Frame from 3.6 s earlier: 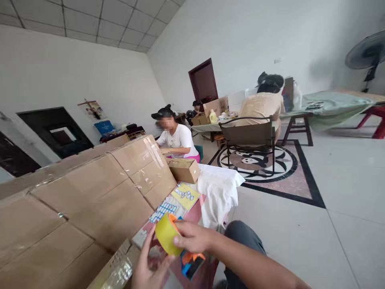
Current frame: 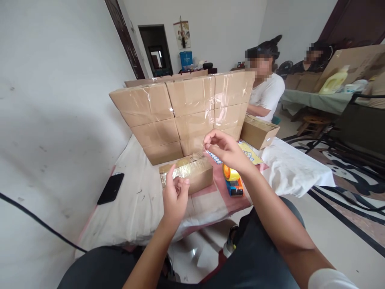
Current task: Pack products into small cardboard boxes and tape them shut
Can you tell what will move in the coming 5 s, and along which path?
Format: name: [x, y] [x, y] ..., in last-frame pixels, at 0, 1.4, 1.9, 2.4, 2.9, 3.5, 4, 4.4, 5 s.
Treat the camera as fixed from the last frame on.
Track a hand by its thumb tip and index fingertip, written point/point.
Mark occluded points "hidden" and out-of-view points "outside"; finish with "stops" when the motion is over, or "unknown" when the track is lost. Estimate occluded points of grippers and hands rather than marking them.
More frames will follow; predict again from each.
strip of clear tape: [196, 161] [178, 159] [182, 158] [183, 157] [180, 164] [185, 170] [184, 171] [186, 170] [183, 166]
left hand: [185, 179]/[175, 165] [186, 177]/[170, 165] [185, 177]/[179, 168] [183, 177]/[178, 168] [186, 177]/[189, 183] [186, 177]/[186, 185] [188, 176]/[187, 181] [190, 178]/[190, 181] [191, 182]/[193, 174]
right hand: [206, 145]/[207, 146] [182, 158]/[181, 151] [187, 153]/[184, 148] [189, 153]/[187, 146] [186, 157]/[183, 154] [185, 159]/[184, 159] stops

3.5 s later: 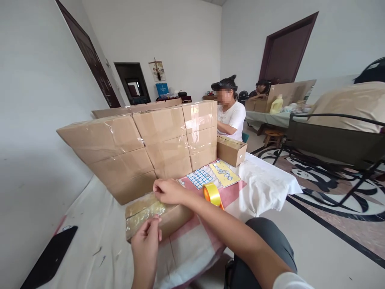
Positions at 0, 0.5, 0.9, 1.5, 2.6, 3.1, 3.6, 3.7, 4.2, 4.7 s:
small cardboard box: [158, 217] [158, 217] [158, 217] [158, 211] [164, 214] [164, 222] [164, 214] [164, 212] [236, 151] [273, 167]
left hand: [158, 218]/[159, 227] [160, 216]/[161, 222] [161, 219]/[164, 222] [165, 223]/[166, 212] [160, 222]/[159, 209] [152, 229]/[156, 216] [144, 233]/[148, 231] [144, 234]/[148, 233] [183, 241]/[188, 240] [184, 235]/[187, 236]
right hand: [157, 194]/[156, 194] [155, 193]/[155, 195] [156, 193]/[155, 196] [155, 191]/[154, 194] [170, 202]/[171, 187] [183, 248]/[185, 187] unknown

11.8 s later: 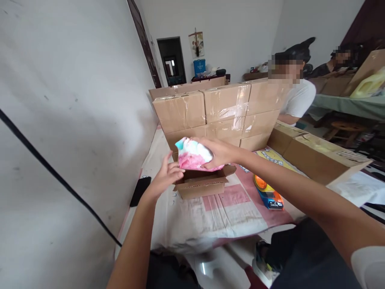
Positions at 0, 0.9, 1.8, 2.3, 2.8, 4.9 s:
small cardboard box: [201, 180] [198, 179] [213, 188] [211, 189] [214, 190] [225, 194]
pink and white soft packet: [196, 155] [194, 181] [206, 185] [210, 186] [210, 186] hidden
left hand: [184, 172]/[174, 152] [189, 193]/[191, 199] [205, 205]/[210, 204] [186, 197]/[177, 203] [196, 215]/[199, 187] [239, 197]/[233, 183]
right hand: [204, 167]/[189, 139] [200, 184]/[190, 181] [209, 187]/[212, 184] [226, 167]/[226, 162] [258, 175]/[245, 162] unknown

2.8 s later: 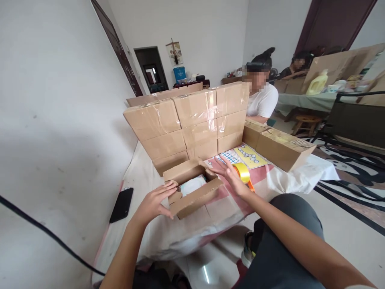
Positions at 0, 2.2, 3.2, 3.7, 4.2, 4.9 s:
tape dispenser with yellow tape roll: [243, 176] hidden [260, 168] [265, 175] [266, 178] [236, 174]
small cardboard box: [191, 189] [201, 191] [200, 195] stops
strip of clear tape: hidden hidden [264, 189] [265, 201] [230, 206] [202, 177]
left hand: [175, 216]/[177, 189] [214, 192]/[209, 180] [263, 182]/[264, 192] [266, 205]/[266, 215] [193, 215]/[192, 210] [189, 192]/[186, 184]

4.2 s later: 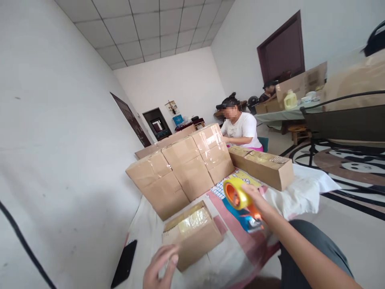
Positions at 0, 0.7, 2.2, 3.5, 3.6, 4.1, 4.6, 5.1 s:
tape dispenser with yellow tape roll: [242, 203] [227, 204] stops
small cardboard box: [191, 235] [191, 235] [186, 234] [187, 231] stops
strip of clear tape: [208, 238] [183, 214] [177, 224] hidden hidden hidden hidden hidden
left hand: [173, 254]/[175, 251] [170, 230]/[171, 224] [180, 246]/[175, 228] [185, 244]/[186, 233] stops
right hand: [239, 185]/[239, 196] [195, 201]/[198, 202] [181, 220]/[180, 214] [223, 184]/[223, 187] [233, 175]/[232, 178] [247, 178]/[246, 178] [247, 178]/[245, 178] [247, 183]/[247, 185]

